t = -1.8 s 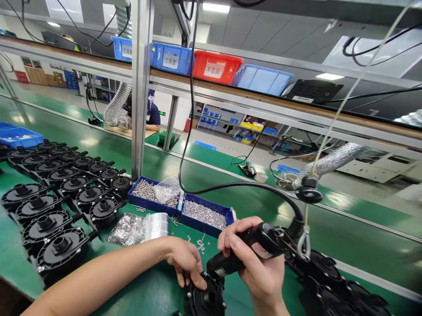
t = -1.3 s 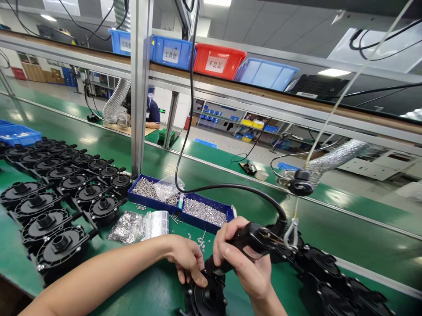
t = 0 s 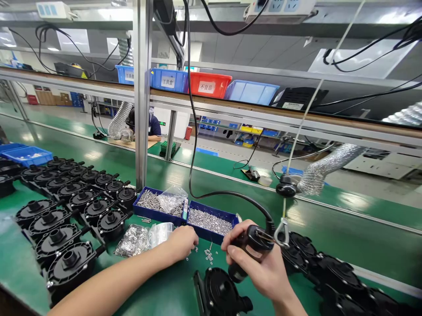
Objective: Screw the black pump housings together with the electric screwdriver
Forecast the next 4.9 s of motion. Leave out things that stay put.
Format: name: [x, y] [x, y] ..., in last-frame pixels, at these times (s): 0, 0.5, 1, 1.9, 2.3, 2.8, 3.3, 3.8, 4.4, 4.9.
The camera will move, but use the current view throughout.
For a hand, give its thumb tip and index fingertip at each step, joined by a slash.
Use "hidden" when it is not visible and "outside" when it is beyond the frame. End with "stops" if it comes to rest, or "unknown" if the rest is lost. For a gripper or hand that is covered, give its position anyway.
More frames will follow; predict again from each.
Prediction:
black electric screwdriver: [249, 249] [250, 247] [257, 252] [245, 249] [240, 245] [241, 248] [238, 247] [275, 249] [269, 255] [259, 251]
black pump housing: [221, 294] [221, 294] [223, 296] [222, 296] [221, 293] [222, 296] [222, 296] [231, 294] [238, 299] [244, 300]
left hand: [191, 247]/[194, 249] [201, 257]/[203, 263] [206, 283]/[204, 279] [217, 304]/[203, 283] [215, 306]/[203, 279] [189, 248]/[193, 247] [190, 251]/[195, 253] [212, 273]/[205, 277] [226, 297]/[208, 284] [232, 308]/[208, 277]
right hand: [229, 240]/[234, 240] [231, 231]/[237, 232] [241, 239]/[247, 240] [231, 236]/[236, 236] [226, 239]/[233, 238] [225, 246]/[233, 244] [226, 244]/[230, 239] [255, 228]/[260, 231] [249, 239]/[254, 241] [241, 237]/[246, 238]

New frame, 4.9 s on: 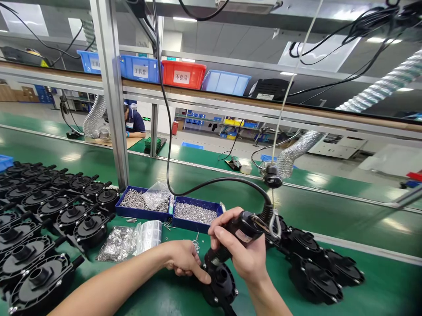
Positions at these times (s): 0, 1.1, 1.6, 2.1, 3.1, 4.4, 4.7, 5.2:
black electric screwdriver: [234, 235] [231, 234] [232, 233] [231, 233] [245, 240] [233, 242] [229, 241] [228, 244]
black pump housing: [220, 284] [219, 277] [216, 284] [216, 284] [215, 285] [221, 284] [223, 284] [226, 291]
left hand: [215, 291]/[193, 266] [213, 289]/[199, 271] [185, 245]/[186, 244] [174, 252]/[175, 249] [212, 284]/[200, 287] [223, 306]/[220, 268] [226, 303]/[225, 272] [224, 293]/[222, 262]
right hand: [218, 225]/[223, 225] [217, 237]/[222, 231] [220, 239]/[223, 232] [216, 224]/[220, 224] [230, 230]/[238, 228] [219, 255]/[220, 244] [216, 248]/[221, 240] [213, 233]/[218, 232]

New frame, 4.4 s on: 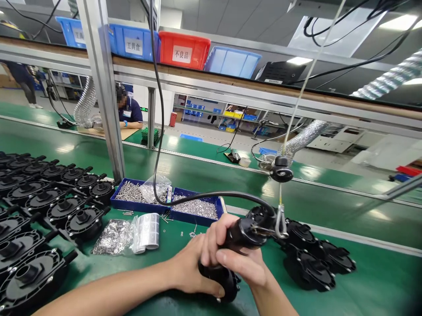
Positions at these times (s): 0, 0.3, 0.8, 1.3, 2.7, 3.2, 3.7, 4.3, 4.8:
black electric screwdriver: [236, 239] [230, 237] [230, 240] [346, 248] hidden hidden [405, 297] [341, 270] [255, 240]
black pump housing: [221, 281] [223, 280] [227, 288] [238, 289] hidden hidden hidden hidden [283, 266]
black pump housing: [32, 279] [32, 279] [32, 279] hidden [36, 270] [173, 279] [202, 274] [207, 282] [208, 287]
left hand: [221, 297]/[219, 260] [224, 294]/[223, 263] [222, 284]/[220, 254] [226, 295]/[219, 253] [39, 270]/[52, 250] [163, 299]/[160, 290] [193, 232]/[195, 234] [197, 264]/[194, 263] [204, 283]/[197, 269]
right hand: [220, 253]/[221, 240] [216, 244]/[222, 236] [214, 228]/[219, 227] [330, 229]/[344, 229] unknown

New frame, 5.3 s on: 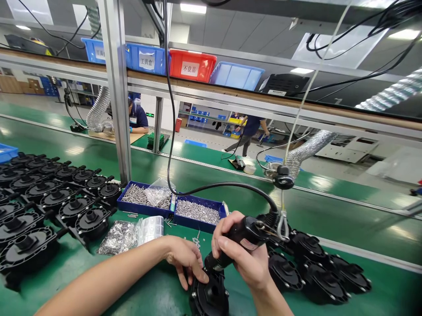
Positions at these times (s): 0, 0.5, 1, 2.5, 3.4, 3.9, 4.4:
black electric screwdriver: [236, 241] [235, 242] [233, 240] [248, 242] [240, 248] [230, 249] [234, 251]
black pump housing: [210, 295] [210, 296] [209, 299] [207, 291] [204, 297] [203, 299] [203, 301]
left hand: [207, 289]/[201, 281] [209, 289]/[201, 280] [209, 290]/[203, 278] [183, 243]/[187, 245] [192, 305]/[186, 284] unknown
right hand: [224, 238]/[228, 233] [219, 237]/[223, 236] [220, 241]/[225, 239] [230, 224]/[238, 226] [225, 233]/[233, 234] [217, 238]/[225, 235] [220, 234]/[227, 233]

